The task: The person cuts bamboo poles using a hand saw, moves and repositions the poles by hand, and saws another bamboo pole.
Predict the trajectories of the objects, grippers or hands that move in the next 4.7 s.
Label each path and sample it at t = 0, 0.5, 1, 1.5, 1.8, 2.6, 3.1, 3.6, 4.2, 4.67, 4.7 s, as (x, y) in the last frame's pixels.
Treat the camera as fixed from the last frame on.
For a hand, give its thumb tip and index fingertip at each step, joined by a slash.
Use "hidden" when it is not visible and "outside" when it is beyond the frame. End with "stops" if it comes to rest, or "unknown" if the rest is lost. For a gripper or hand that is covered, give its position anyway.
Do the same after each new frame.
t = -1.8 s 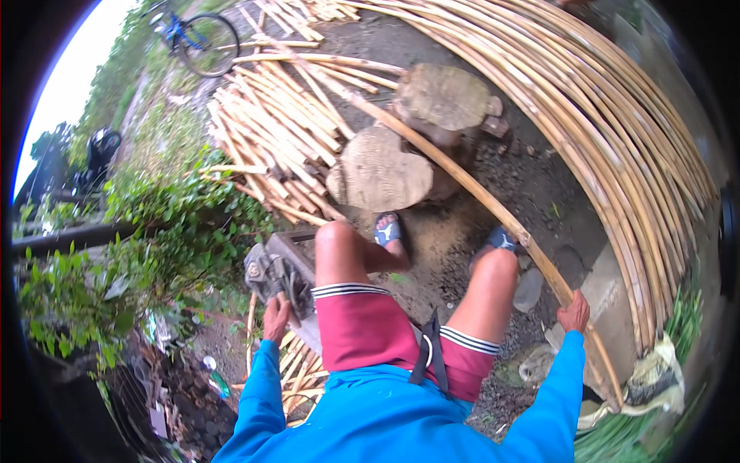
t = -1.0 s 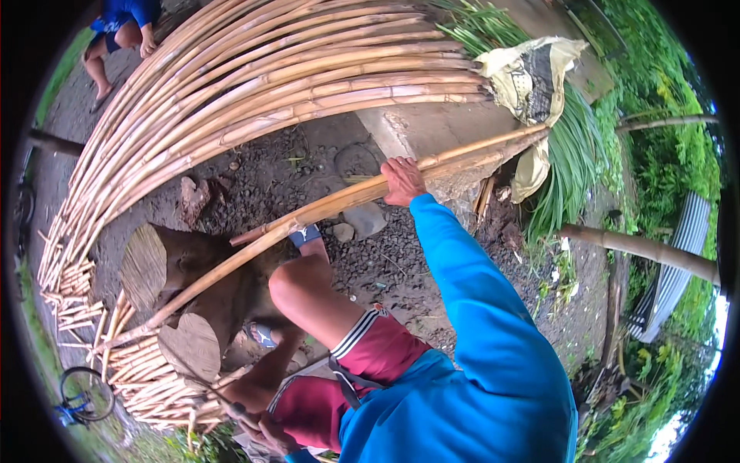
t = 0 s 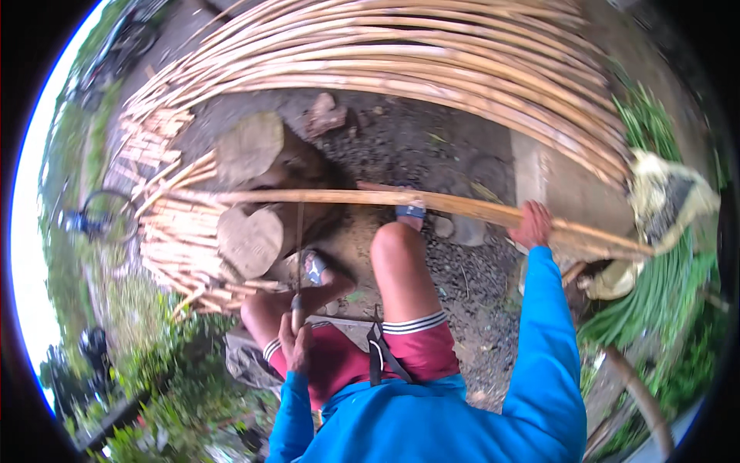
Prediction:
hand saw with pale handle: (298, 278) (326, 244) (325, 226) (326, 211) (326, 210) (251, 318) (241, 311) (244, 317) (224, 322) (244, 318) (243, 319)
long pale bamboo pole: (347, 197) (311, 193) (333, 192) (331, 192) (331, 192) (274, 196) stops
shorter bamboo pole with dark end: (503, 215) (499, 209) (501, 209) (504, 211) (504, 212) (466, 122) (329, 130) (213, 188) (213, 208) (219, 196) (218, 198)
left hand: (308, 324)/(304, 320) (334, 289)/(329, 286) (331, 266)/(325, 265) (333, 247)/(327, 251) (331, 243)/(328, 250) (281, 349)/(283, 352) (274, 345)/(279, 346) (273, 343)/(279, 347) (265, 347)/(267, 349) (272, 343)/(276, 347) (272, 344)/(277, 348)
right hand: (512, 226)/(524, 206) (518, 219)/(529, 208) (518, 223)/(531, 209) (518, 223)/(532, 209) (519, 223)/(533, 209) (533, 170)/(543, 147) (386, 182)/(407, 177) (276, 217)/(291, 208) (205, 215)/(215, 209) (217, 203)/(226, 195) (217, 204)/(226, 196)

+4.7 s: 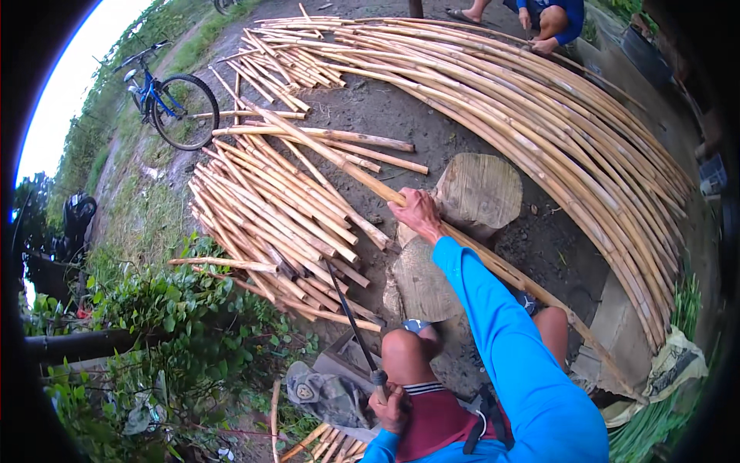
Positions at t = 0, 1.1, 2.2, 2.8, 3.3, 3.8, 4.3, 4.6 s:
hand saw with pale handle: (362, 345) (341, 341) (375, 339) (392, 338) (398, 339) (403, 336) (404, 337) (411, 337)
shorter bamboo pole with dark end: (393, 197) (379, 221) (546, 270) (531, 288) (553, 297) (555, 298) (553, 296) (556, 286)
left hand: (397, 387)/(396, 392) (383, 388)/(381, 392) (408, 391)/(406, 394) (416, 386)/(414, 391) (420, 386)/(417, 393) (422, 385)/(418, 391) (420, 387)/(416, 390) (430, 385)/(424, 389)
right hand: (390, 202)/(401, 200) (353, 223)/(361, 214) (598, 308)/(603, 306) (625, 331)/(629, 330) (617, 327)/(621, 327) (604, 324)/(608, 320) (594, 318)/(599, 316) (580, 300)/(586, 295)

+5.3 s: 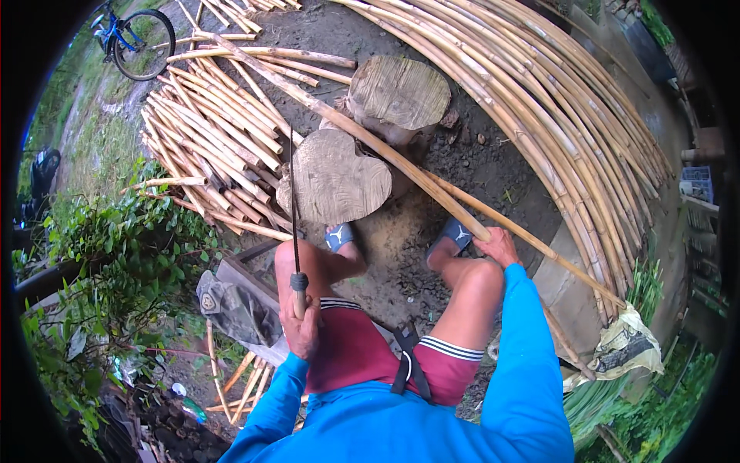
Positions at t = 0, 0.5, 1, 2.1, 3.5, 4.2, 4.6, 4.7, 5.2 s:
hand saw with pale handle: (296, 245) (301, 243) (323, 251) (379, 228) (376, 235) (379, 234) (378, 243) (374, 255) (397, 217)
long pale bamboo pole: (387, 153) (384, 167) (328, 251) (376, 225) (414, 197) (401, 203) (405, 204) (398, 202) (362, 188)
left hand: (313, 301)/(310, 304) (312, 302)/(313, 301) (320, 297)/(321, 293) (367, 260)/(360, 264) (366, 278)/(360, 274) (364, 275)/(358, 276) (367, 285)/(361, 287) (362, 294)/(357, 295) (384, 262)/(376, 267)
right hand: (475, 239)/(484, 242) (510, 246)/(518, 243) (478, 263)/(488, 257) (447, 240)/(459, 237) (457, 237)/(466, 233) stops

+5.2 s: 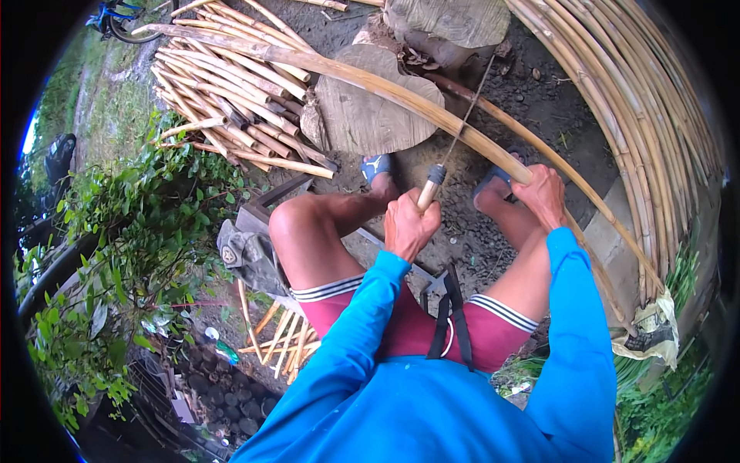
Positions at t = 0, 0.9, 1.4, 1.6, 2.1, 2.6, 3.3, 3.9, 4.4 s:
hand saw with pale handle: (450, 150) (434, 172) (425, 183) (430, 152) (453, 131) (446, 154) (434, 144) (437, 164) (462, 166)
long pale bamboo pole: (422, 106) (428, 116) (430, 118) (418, 113) (421, 104) (422, 110) (417, 108) (421, 130) (439, 125)
left hand: (433, 203)/(423, 207) (419, 214)/(407, 217) (408, 224)/(401, 223) (416, 199)/(407, 202) (437, 174)/(423, 174) (427, 205)/(417, 207) (415, 205)/(405, 205) (416, 214)/(405, 216) (446, 220)/(433, 222)
right hand: (518, 179)/(526, 180) (516, 181)/(524, 178) (516, 183)/(525, 179) (510, 180)/(520, 176) (514, 175)/(522, 171) (515, 180)/(523, 174) (512, 179)/(522, 175) (515, 187)/(526, 180) (540, 198)/(547, 198)

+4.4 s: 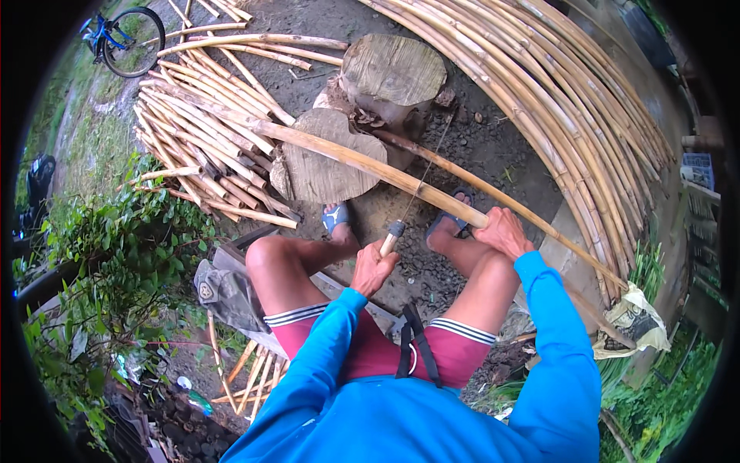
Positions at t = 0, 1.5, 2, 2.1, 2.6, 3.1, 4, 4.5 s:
hand saw with pale handle: (408, 207) (385, 273) (379, 283) (394, 254) (391, 263) (400, 260) (378, 300) (398, 251)
long pale bamboo pole: (387, 174) (393, 204) (393, 206) (390, 203) (394, 200) (397, 198) (397, 196) (416, 161)
left hand: (397, 255)/(387, 258) (369, 317)/(361, 313) (365, 322)/(364, 316) (372, 300)/(364, 300) (369, 314)/(363, 310) (375, 311)/(366, 311) (364, 337)/(357, 336) (380, 299)/(366, 297)
right hand: (481, 227)/(489, 226) (456, 249)/(468, 246) (459, 250)/(471, 247) (454, 246)/(467, 242) (454, 246)/(475, 243) (462, 248)/(473, 242) (461, 245)/(476, 238) (501, 232)/(511, 232)

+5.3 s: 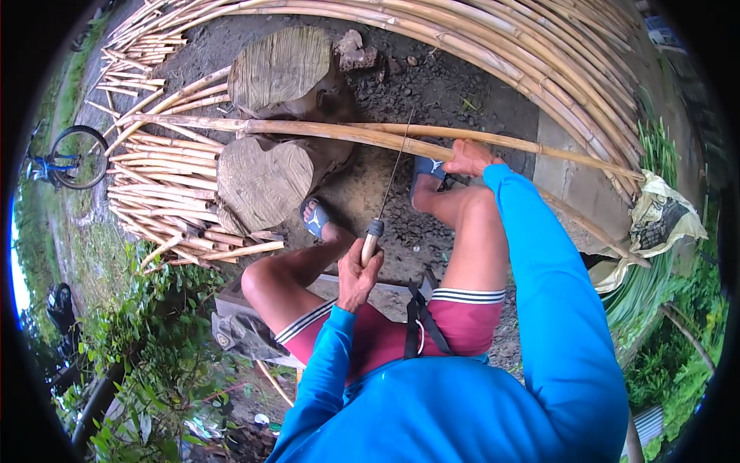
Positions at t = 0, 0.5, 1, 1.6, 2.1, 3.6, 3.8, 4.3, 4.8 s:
hand saw with pale handle: (384, 203) (390, 183) (366, 177) (377, 188) (365, 184) (368, 174) (367, 202) (366, 165) (365, 208)
long pale bamboo pole: (370, 137) (372, 143) (348, 135) (359, 141) (347, 142) (347, 146) (354, 146) (340, 145) (348, 138)
left hand: (379, 254)/(375, 255) (388, 225)/(377, 232) (370, 218)/(366, 224) (378, 229)/(371, 235) (371, 224)/(363, 231) (365, 219)/(358, 222) (360, 235)/(352, 235) (369, 209)/(361, 218) (363, 247)/(357, 256)
right hand: (446, 168)/(463, 166) (442, 173)/(459, 174) (416, 161)/(429, 158) (420, 168)/(429, 160) (416, 170)/(426, 161) (418, 171)/(430, 159) (415, 169)/(426, 158) (418, 171)/(428, 161) (419, 161)/(427, 151)

